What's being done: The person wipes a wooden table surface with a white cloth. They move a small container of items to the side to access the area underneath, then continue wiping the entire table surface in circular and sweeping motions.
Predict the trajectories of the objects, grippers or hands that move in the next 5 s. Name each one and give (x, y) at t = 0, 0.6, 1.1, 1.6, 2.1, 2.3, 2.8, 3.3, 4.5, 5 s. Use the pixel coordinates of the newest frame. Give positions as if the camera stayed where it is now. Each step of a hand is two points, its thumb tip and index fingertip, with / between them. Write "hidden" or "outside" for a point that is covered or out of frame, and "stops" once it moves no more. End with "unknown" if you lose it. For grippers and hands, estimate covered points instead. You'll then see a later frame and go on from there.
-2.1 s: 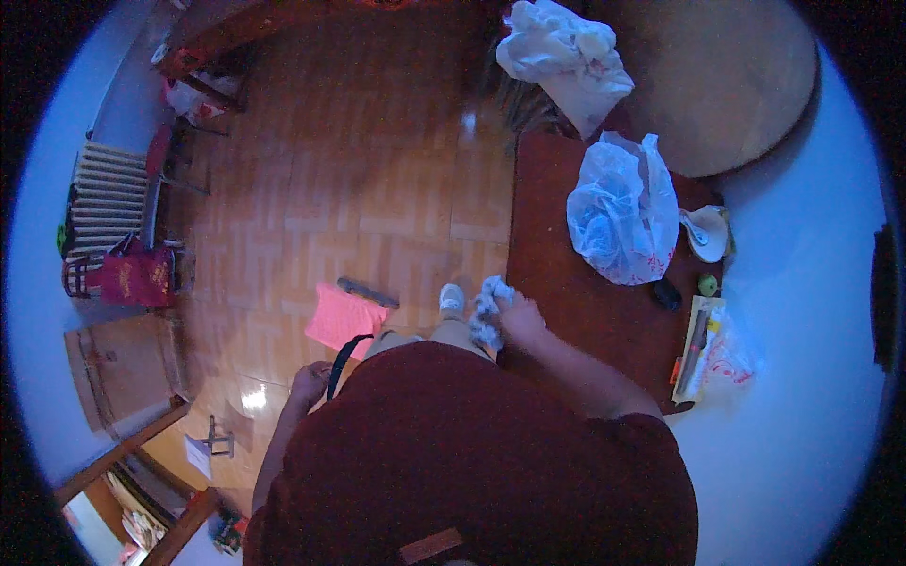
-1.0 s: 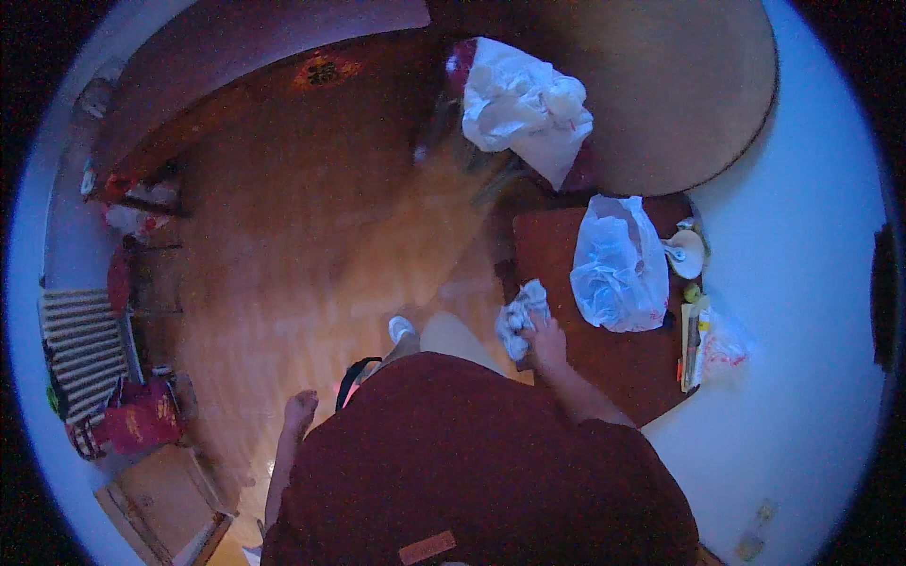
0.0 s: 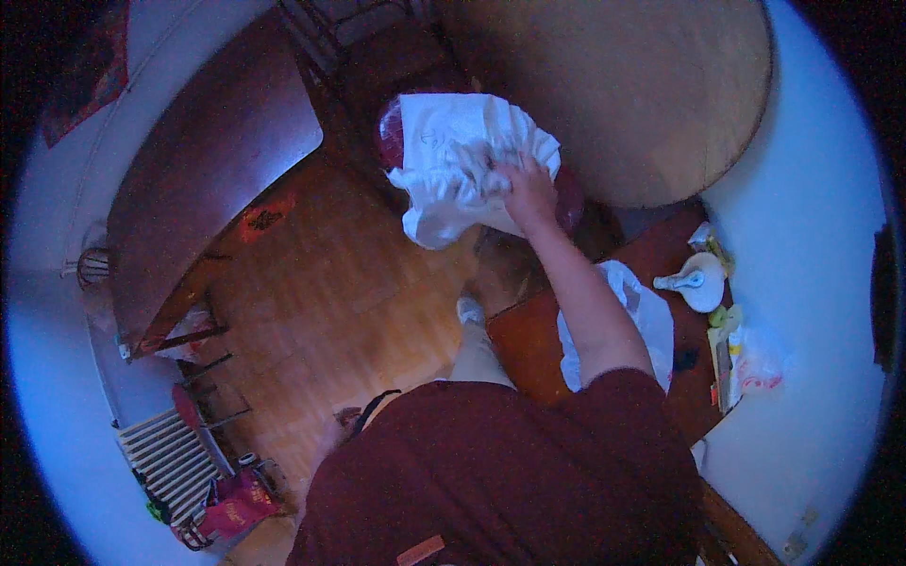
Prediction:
crumpled white cleaning cloth: (490, 173) (482, 149) (438, 182) (415, 161) (489, 94) (317, 125) (315, 104) (325, 152) (325, 141) (337, 127)
left hand: (355, 419)/(356, 412) (346, 415)/(349, 410) (336, 407)/(337, 403) (334, 373)/(335, 369) (301, 337)/(303, 333) (296, 323)/(298, 321) (328, 342)/(330, 340) (344, 381)/(344, 380) (226, 258)/(217, 246) (257, 242)/(242, 215)
right hand: (506, 187)/(503, 165) (501, 155)/(496, 148) (453, 181)/(453, 179) (438, 154)/(430, 149) (502, 102)/(495, 91) (335, 134)/(329, 132) (336, 112)/(319, 108) (338, 171)/(329, 169) (339, 159)/(327, 153) (353, 130)/(341, 122)

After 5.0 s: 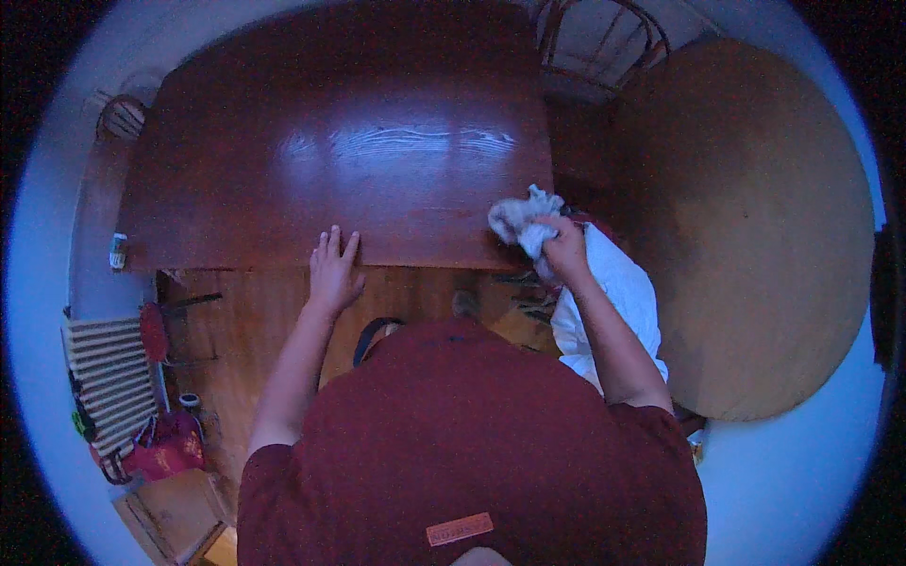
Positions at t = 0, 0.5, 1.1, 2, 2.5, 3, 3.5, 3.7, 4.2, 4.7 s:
crumpled white cleaning cloth: (525, 222) (521, 194) (534, 225) (406, 231) (429, 204) (388, 211) (454, 228) (316, 220) (416, 233) (449, 237)
left hand: (358, 275)/(354, 233) (370, 266)/(364, 221) (338, 286)/(329, 264) (334, 392)/(327, 387) (398, 275)/(375, 222) (396, 247)/(392, 212) (448, 256)/(456, 242) (318, 244)/(312, 224) (406, 257)/(401, 235) (442, 260)/(437, 236)
right hand: (540, 241)/(533, 222) (522, 223)/(528, 176) (541, 254)/(527, 234) (418, 256)/(391, 248) (432, 243)/(420, 200) (528, 237)/(531, 206) (515, 245)/(517, 218) (513, 241)/(515, 214) (520, 245)/(521, 220) (519, 245)/(520, 220)

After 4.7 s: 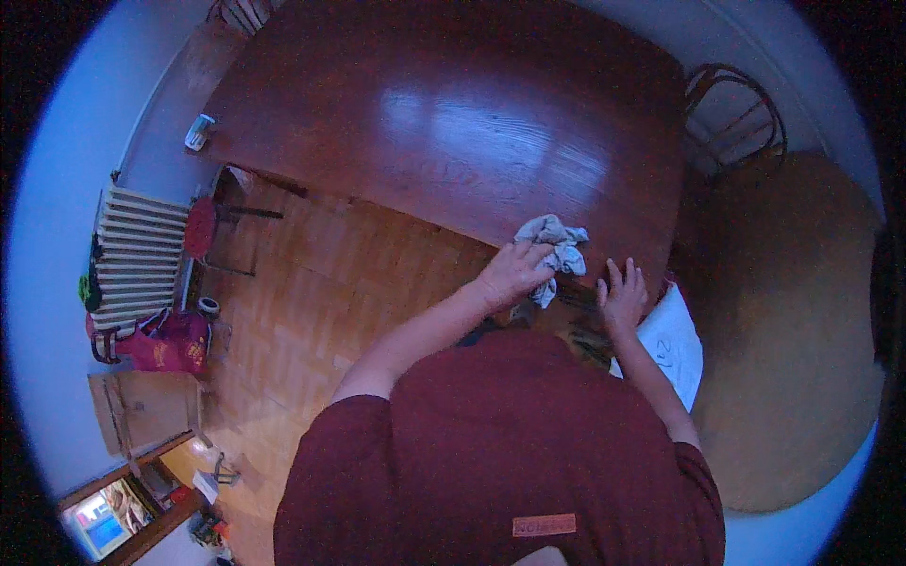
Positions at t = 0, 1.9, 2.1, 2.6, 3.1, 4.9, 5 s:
crumpled white cleaning cloth: (553, 252) (561, 264) (445, 203) (516, 244) (498, 220) (361, 178) (390, 190)
left hand: (540, 270)/(542, 246) (544, 293)/(550, 274) (438, 226)/(434, 208) (494, 256)/(498, 240) (488, 256)/(501, 235) (359, 209)/(362, 199) (378, 221)/(382, 212)
right hand: (603, 282)/(613, 260) (616, 301)/(627, 278) (622, 302)/(633, 279) (637, 304)/(649, 282) (551, 263)/(556, 235) (549, 255)/(555, 236) (549, 255)/(555, 236)

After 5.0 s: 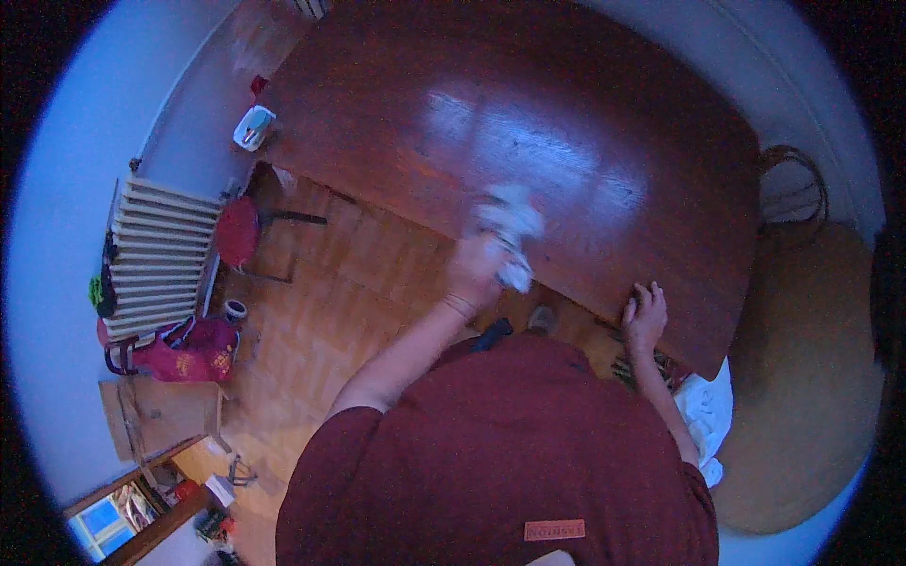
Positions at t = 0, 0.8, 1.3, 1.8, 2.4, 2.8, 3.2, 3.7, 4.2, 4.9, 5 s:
crumpled white cleaning cloth: (510, 231) (516, 245) (546, 258) (419, 155) (416, 134) (535, 192) (475, 151) (361, 124) (328, 152) (342, 141) (400, 141)
left hand: (493, 261)/(501, 254) (493, 260)/(486, 240) (525, 276)/(532, 265) (430, 184)/(433, 173) (411, 161)/(415, 145) (514, 189)/(509, 187) (468, 174)/(471, 171) (365, 145)/(369, 139) (322, 177)/(323, 163) (336, 163)/(340, 152) (396, 169)/(404, 163)
right hand: (635, 301)/(642, 285) (639, 303)/(646, 287) (637, 287)/(652, 277) (635, 284)/(651, 275) (633, 290)/(649, 280) (632, 295)/(649, 285) (551, 265)/(565, 245) (522, 257)/(530, 236) stops

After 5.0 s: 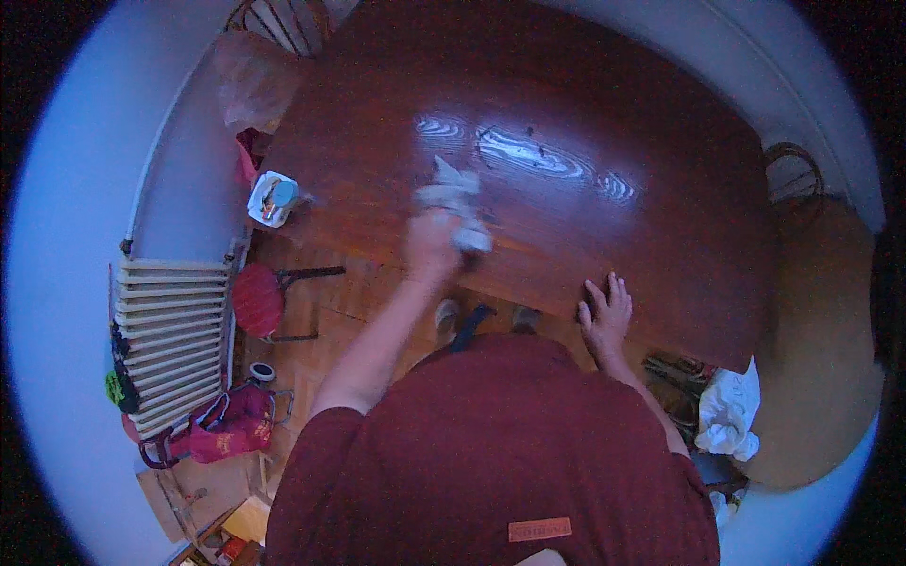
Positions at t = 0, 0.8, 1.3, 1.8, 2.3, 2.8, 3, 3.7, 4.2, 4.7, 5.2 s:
crumpled white cleaning cloth: (454, 204) (583, 265) (487, 170) (569, 238) (533, 206) (595, 249) (500, 171) (460, 191) (516, 222) (409, 166) (337, 130)
left hand: (456, 236)/(463, 228) (557, 265)/(559, 257) (480, 200)/(490, 182) (551, 265)/(555, 216) (407, 226)/(396, 207) (411, 229)/(398, 209) (416, 229)/(403, 209) (315, 235)/(317, 242) (303, 235)/(310, 252) (306, 231)/(309, 251) (315, 235)/(317, 256)
right hand: (584, 304)/(591, 283) (580, 306)/(588, 286) (583, 303)/(595, 281) (582, 227)/(587, 199) (535, 232)/(532, 197) (598, 280)/(591, 252) (516, 202)/(498, 176) (476, 223)/(458, 196) (534, 251)/(511, 227) (439, 193)/(418, 174) (358, 144)/(338, 131)

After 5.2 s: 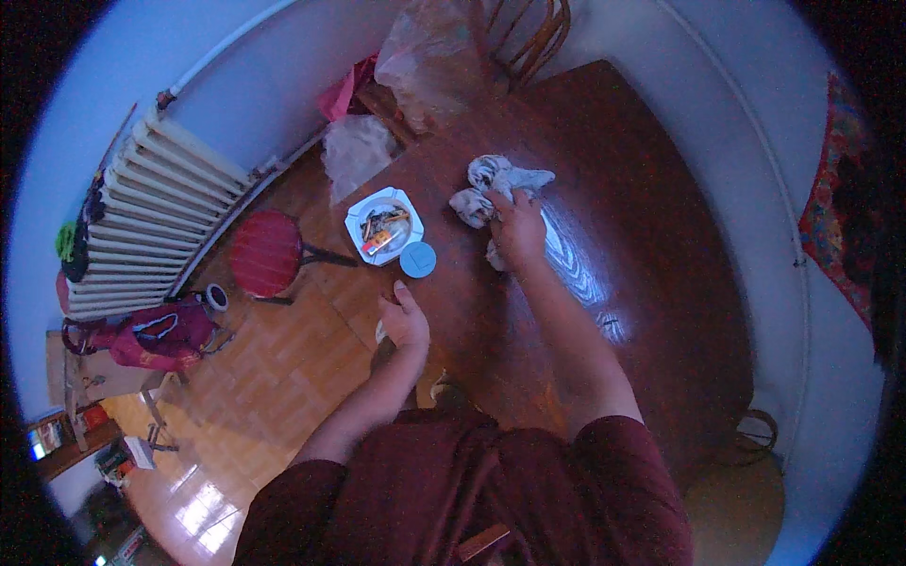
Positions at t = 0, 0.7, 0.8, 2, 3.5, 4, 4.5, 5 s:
crumpled white cleaning cloth: (495, 195) (464, 165) (491, 201) (556, 256) (614, 353) (614, 307) (601, 288) (630, 380)
left hand: (400, 283)/(382, 294) (400, 286)/(379, 299) (402, 284)/(383, 299) (379, 273)/(364, 283) (381, 269)/(367, 281) (385, 269)/(369, 280) (384, 268)/(370, 278) (384, 273)/(377, 289)
right hand: (506, 228)/(497, 199) (480, 194)/(467, 170) (513, 243)/(502, 219) (558, 297)/(560, 271) (614, 377)/(623, 356) (608, 335)/(618, 313) (595, 319)/(601, 296) (614, 395)/(628, 374)

